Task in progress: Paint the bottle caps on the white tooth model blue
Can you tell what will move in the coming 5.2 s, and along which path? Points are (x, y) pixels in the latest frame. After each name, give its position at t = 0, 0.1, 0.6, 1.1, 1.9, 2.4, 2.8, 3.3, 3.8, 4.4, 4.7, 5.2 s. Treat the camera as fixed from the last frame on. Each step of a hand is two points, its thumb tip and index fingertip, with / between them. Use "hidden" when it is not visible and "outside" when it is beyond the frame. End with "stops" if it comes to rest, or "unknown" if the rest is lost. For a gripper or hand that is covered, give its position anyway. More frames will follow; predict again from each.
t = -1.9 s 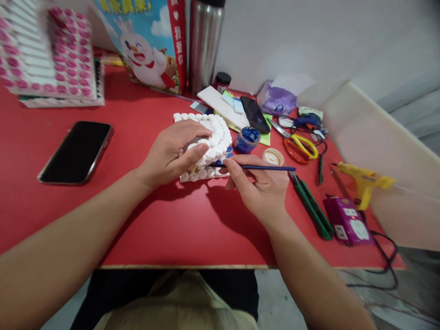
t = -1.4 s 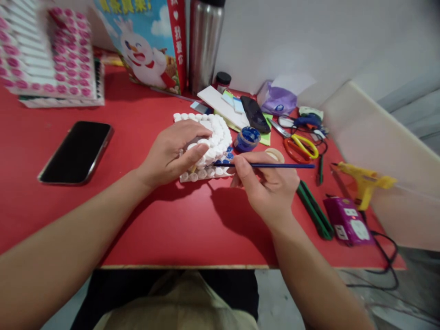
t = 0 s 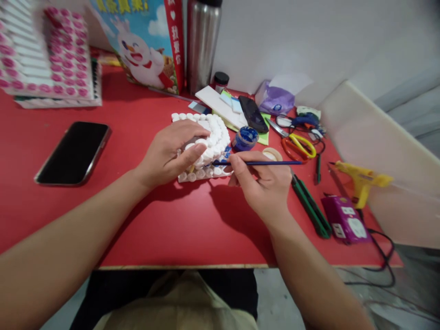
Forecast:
white bottle-cap tooth model: (203, 147) (204, 147) (204, 148) (202, 147) (191, 150) (192, 153) (198, 154) (202, 150) stops
blue paintbrush: (254, 163) (257, 163) (266, 154) (241, 162) (256, 152) (298, 147) (308, 202) (260, 187) (255, 186) stops
left hand: (207, 147)/(213, 141) (206, 147)/(213, 141) (185, 109)/(199, 117) (172, 108)/(185, 121) (172, 109)/(158, 127) (177, 159)/(158, 121) (189, 186)/(194, 126) (197, 186)/(202, 124) stops
right hand: (234, 156)/(229, 166) (235, 156)/(229, 166) (252, 146)/(247, 158) (266, 145)/(257, 157) (263, 139)/(263, 152) (303, 131)/(295, 144) (298, 186)/(283, 187) (240, 178)/(235, 172) (235, 179)/(229, 171) stops

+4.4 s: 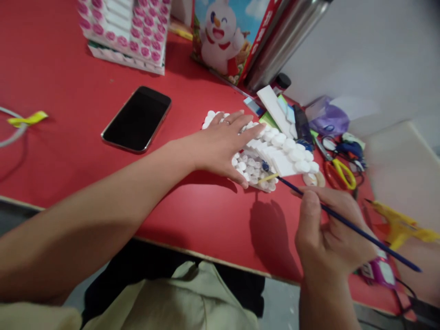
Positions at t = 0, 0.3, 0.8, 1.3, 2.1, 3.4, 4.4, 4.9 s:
blue paintbrush: (335, 214) (335, 214) (332, 213) (331, 212) (332, 218) (324, 212) (332, 222) (333, 219)
right hand: (300, 195)/(298, 188) (299, 195)/(299, 188) (302, 195)/(299, 189) (300, 196)/(299, 189) (299, 198)/(298, 191) (292, 192)/(293, 186) (298, 197)/(297, 192) (302, 198)/(301, 193)

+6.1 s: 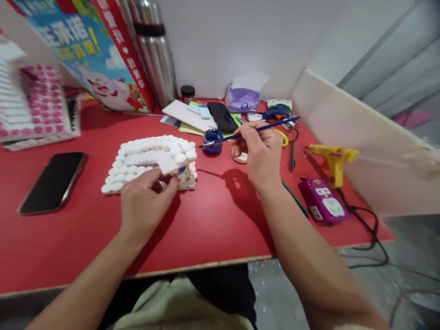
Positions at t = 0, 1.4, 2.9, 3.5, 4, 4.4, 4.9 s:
white bottle-cap tooth model: (153, 164) (153, 163) (150, 155) (157, 156) stops
blue paintbrush: (249, 132) (217, 145) (200, 156) (206, 155) stops
left hand: (172, 177)/(167, 192) (138, 181)/(116, 170) (137, 157)/(129, 131) (136, 158)/(125, 128) stops
right hand: (241, 122)/(238, 135) (207, 142)/(195, 131) (183, 152)/(185, 160) (187, 149)/(187, 160) (187, 149)/(187, 164) (188, 145)/(190, 161) (184, 147)/(188, 163)

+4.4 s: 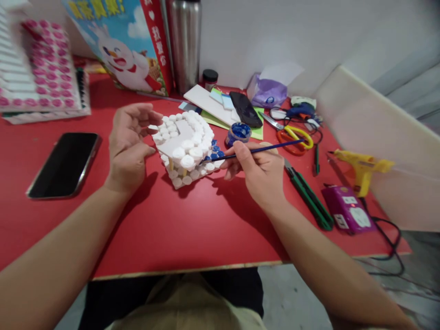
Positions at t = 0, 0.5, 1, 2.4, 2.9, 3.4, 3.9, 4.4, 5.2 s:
white bottle-cap tooth model: (186, 148) (186, 147) (186, 149) (188, 147) (177, 144) (175, 143) (177, 143) (187, 146) (185, 144)
blue paintbrush: (253, 151) (251, 151) (246, 157) (243, 200) (237, 197) (224, 199) (225, 204) (255, 175) (373, 84)
left hand: (163, 146)/(152, 111) (162, 147)/(150, 112) (164, 145)/(150, 112) (161, 145)/(153, 113) (158, 147)/(152, 112) (156, 142)/(152, 112) (155, 147)/(154, 111) (170, 156)/(174, 117) (169, 155)/(168, 123)
right hand: (232, 140)/(225, 158) (228, 142)/(223, 159) (224, 149)/(217, 166) (212, 184)/(202, 187) (215, 183)/(207, 181) (214, 192)/(204, 188) (210, 189)/(200, 188) (230, 166)/(221, 171) (374, 40)/(311, 91)

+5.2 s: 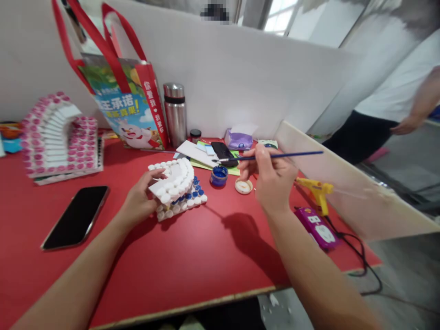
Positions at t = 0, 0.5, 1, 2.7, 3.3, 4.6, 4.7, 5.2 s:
blue paintbrush: (267, 157) (257, 158) (232, 175) (257, 163) (251, 167) (245, 160) (246, 160) (242, 162)
white foam board piece: (196, 153) (196, 153) (196, 153) (208, 135) (208, 144) stops
left hand: (165, 198)/(164, 173) (165, 195)/(159, 172) (162, 199)/(158, 170) (194, 136)/(195, 131) (158, 151)/(156, 145) unknown
right hand: (257, 142)/(245, 157) (252, 150)/(244, 151) (226, 169)/(217, 167) (250, 158)/(241, 156) (245, 159)/(237, 151) (230, 161)/(230, 168) stops

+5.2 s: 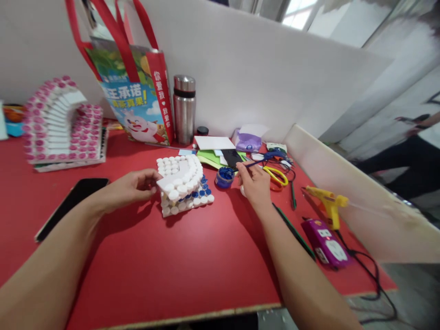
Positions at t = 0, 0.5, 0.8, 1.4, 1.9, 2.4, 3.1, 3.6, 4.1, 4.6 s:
blue paintbrush: (252, 164) (266, 163) (272, 166) (243, 226) (220, 226) (219, 223) (223, 228) (221, 228) (222, 226) (220, 230)
left hand: (163, 198)/(162, 187) (170, 199)/(170, 195) (170, 200)/(170, 200) (182, 202)/(184, 205) stops
right hand: (238, 163)/(237, 169) (259, 151)/(255, 163) (270, 149)/(266, 163) (224, 215)/(215, 218) (202, 213)/(201, 218) (203, 211)/(202, 217) (205, 214)/(203, 223) (204, 217)/(198, 222) (207, 217)/(203, 227) (203, 216)/(200, 221)

